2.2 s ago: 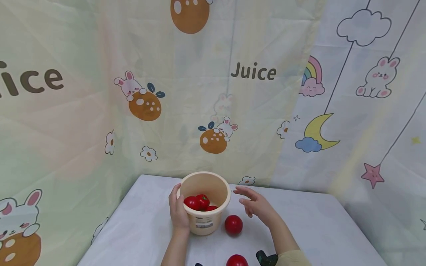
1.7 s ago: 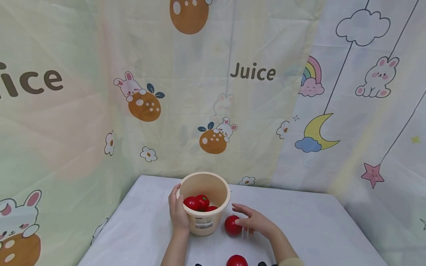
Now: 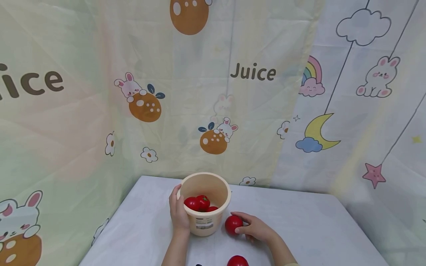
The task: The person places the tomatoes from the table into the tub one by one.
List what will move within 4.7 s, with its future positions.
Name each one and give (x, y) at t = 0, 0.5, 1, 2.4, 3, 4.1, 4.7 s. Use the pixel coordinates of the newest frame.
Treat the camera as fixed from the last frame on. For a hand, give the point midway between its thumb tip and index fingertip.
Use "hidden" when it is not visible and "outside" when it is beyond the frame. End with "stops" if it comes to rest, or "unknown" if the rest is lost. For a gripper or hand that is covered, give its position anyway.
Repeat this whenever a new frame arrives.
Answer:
red tomato: (234, 225) (234, 221) (238, 212) (240, 184) (233, 180) (208, 185) (199, 194)
right hand: (234, 223) (234, 219) (238, 210) (241, 183) (234, 179) (208, 184) (197, 194)

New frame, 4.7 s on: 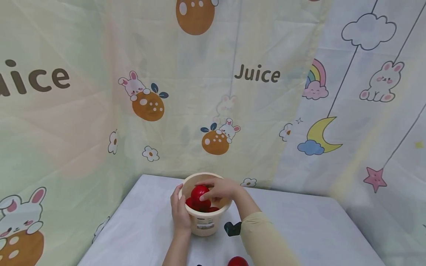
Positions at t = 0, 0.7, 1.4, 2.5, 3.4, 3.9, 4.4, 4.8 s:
red tomato: (200, 194) (207, 209) stops
right hand: (199, 194) (197, 194) (213, 189) (244, 234) (242, 265) outside (239, 265) (239, 254)

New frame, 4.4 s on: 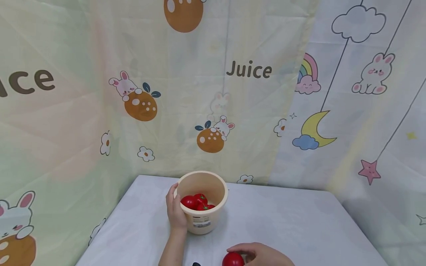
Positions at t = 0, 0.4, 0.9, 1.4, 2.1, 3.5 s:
red tomato: (233, 261) (231, 253) (229, 227) (227, 211) (213, 192) (204, 199)
right hand: (235, 263) (234, 252) (232, 225) (230, 208) (216, 190) (197, 187)

